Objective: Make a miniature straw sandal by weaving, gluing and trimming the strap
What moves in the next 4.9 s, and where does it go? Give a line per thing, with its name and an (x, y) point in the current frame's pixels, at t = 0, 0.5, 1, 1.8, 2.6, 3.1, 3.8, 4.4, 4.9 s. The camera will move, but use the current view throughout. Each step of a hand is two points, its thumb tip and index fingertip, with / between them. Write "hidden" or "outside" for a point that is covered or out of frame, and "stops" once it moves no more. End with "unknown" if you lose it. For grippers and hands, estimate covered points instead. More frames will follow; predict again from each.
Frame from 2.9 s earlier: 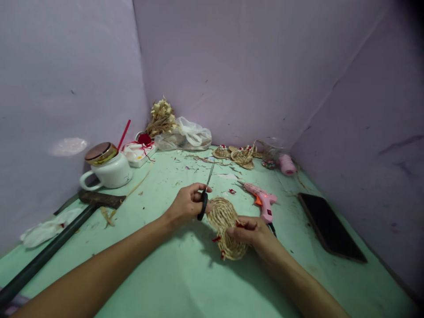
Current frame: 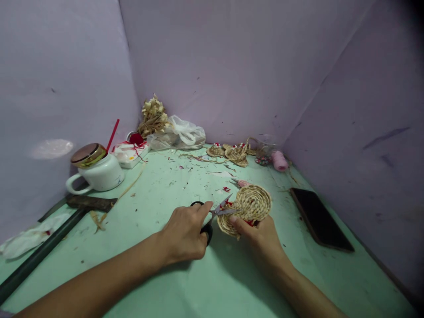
miniature woven straw sandal: (245, 209) (243, 211) (249, 208) (246, 209) (244, 212) (239, 215) (237, 215) (234, 218) (237, 216)
left hand: (202, 233)/(213, 205) (203, 237)/(215, 204) (202, 232)/(215, 216) (201, 233)/(216, 206) (199, 236)/(214, 212) (202, 238)/(213, 205) (202, 238)/(212, 204) (201, 239)/(213, 205) (200, 236)/(217, 212)
right hand: (231, 215)/(229, 201) (230, 217)/(229, 205) (234, 214)/(231, 207) (231, 217)/(230, 210) (230, 218)/(231, 208) (226, 222)/(226, 213) (225, 224)/(222, 216) (224, 228)/(221, 221) (224, 227)/(223, 219)

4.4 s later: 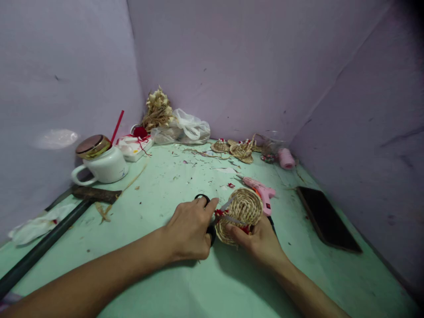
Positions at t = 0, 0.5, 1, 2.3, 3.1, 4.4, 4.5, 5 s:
black-handled scissors: (216, 218) (217, 215) (206, 191) (187, 187) hidden (219, 214) stops
miniature woven straw sandal: (239, 215) (243, 212) (237, 210) (216, 191) (231, 198) (246, 218) (243, 222) (237, 226)
left hand: (204, 233)/(218, 201) (203, 230)/(221, 208) (209, 208)/(214, 191) (196, 192)/(193, 185) unknown
right hand: (229, 224)/(225, 217) (229, 223)/(228, 215) (230, 220)/(225, 210) (258, 199)/(261, 190) (250, 199)/(253, 187) (254, 196)/(238, 193) (250, 201)/(236, 195) (238, 209)/(230, 194)

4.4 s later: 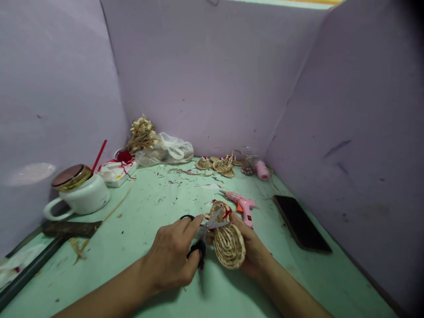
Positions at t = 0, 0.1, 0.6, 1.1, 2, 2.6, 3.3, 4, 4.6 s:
black-handled scissors: (202, 234) (202, 235) (202, 237) (202, 236) (201, 237) (200, 239) (198, 229) (198, 228) (205, 247)
miniature woven straw sandal: (225, 235) (222, 239) (217, 244) (217, 242) (213, 246) (213, 245) (213, 234) (214, 234) (228, 219)
left hand: (193, 248)/(204, 217) (193, 250)/(205, 218) (192, 255)/(206, 222) (190, 256)/(208, 230) (188, 256)/(208, 224) (187, 255)/(207, 228) (206, 245)/(206, 225) (192, 242)/(206, 229) (198, 260)/(206, 242)
right hand: (230, 212)/(218, 211) (226, 218)/(216, 213) (216, 227)/(210, 213) (218, 225)/(213, 207) (208, 235)/(208, 210) (208, 236)/(208, 209) (216, 223)/(218, 208) (219, 239)/(218, 227) (232, 221)/(229, 217)

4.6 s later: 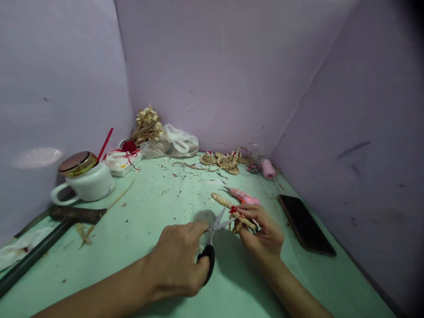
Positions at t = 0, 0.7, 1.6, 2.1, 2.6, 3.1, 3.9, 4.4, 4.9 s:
black-handled scissors: (210, 240) (208, 238) (206, 232) (184, 206) (188, 210) (202, 230) (200, 213) (197, 216) (183, 209)
miniature woven straw sandal: (235, 215) (225, 220) (221, 221) (213, 223) (213, 210) (221, 222) (230, 223) (227, 255) (214, 215)
left hand: (202, 253)/(210, 236) (199, 257)/(206, 253) (198, 247)/(205, 248) (194, 209)/(192, 203) (199, 218)/(192, 202) (219, 243)/(212, 224) (200, 227)/(203, 212) (207, 224)/(205, 212) (191, 212)/(191, 207)
right hand: (238, 217)/(236, 213) (228, 229)/(228, 233) (227, 230)/(223, 231) (230, 231)/(218, 230) (236, 211)/(231, 201) (223, 221)/(224, 206) (230, 214)/(233, 202) (223, 250)/(216, 202) (233, 216)/(228, 195)

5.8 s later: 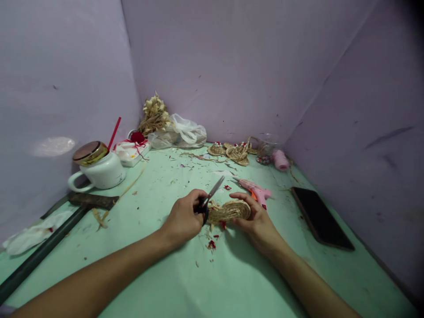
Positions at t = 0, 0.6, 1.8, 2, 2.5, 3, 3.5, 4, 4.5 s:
black-handled scissors: (206, 201) (214, 209) (208, 221) (210, 220) (211, 219) (217, 234) (216, 237) stops
miniature woven straw sandal: (229, 212) (230, 217) (236, 227) (239, 228) (261, 203) (258, 219) (259, 220) (254, 224) (252, 225)
left hand: (209, 215)/(210, 200) (200, 223)/(215, 211) (208, 229)/(218, 226) (212, 232)/(222, 228) (213, 235)/(220, 220) (208, 249)/(224, 241) (201, 252)/(234, 249) (199, 259)/(216, 254) (199, 253)/(221, 250)
right hand: (231, 220)/(232, 195) (229, 223)/(228, 213) (238, 231)/(243, 185) (241, 235)/(238, 209) (263, 206)/(263, 198) (260, 224)/(259, 212) (259, 226)/(258, 215) (248, 232)/(249, 220) (247, 233)/(245, 221)

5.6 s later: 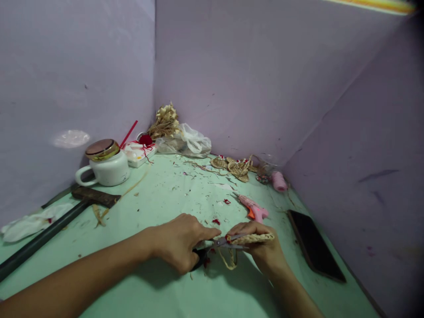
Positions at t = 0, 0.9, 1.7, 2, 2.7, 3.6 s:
black-handled scissors: (212, 246) (191, 212) (200, 209) (207, 214) (214, 230) (212, 224)
miniature woven straw sandal: (245, 242) (256, 233) (217, 256) (215, 266) (243, 230) (232, 244)
left hand: (193, 258)/(210, 255) (190, 227)/(202, 216) (205, 220)/(208, 206) (210, 228)/(213, 211) (205, 244)/(221, 223) (198, 236)/(217, 214)
right hand: (235, 243)/(237, 237) (253, 231)/(249, 226) (239, 228)/(236, 219) (215, 256)/(212, 231) (250, 214)/(247, 209) (239, 219)/(234, 219)

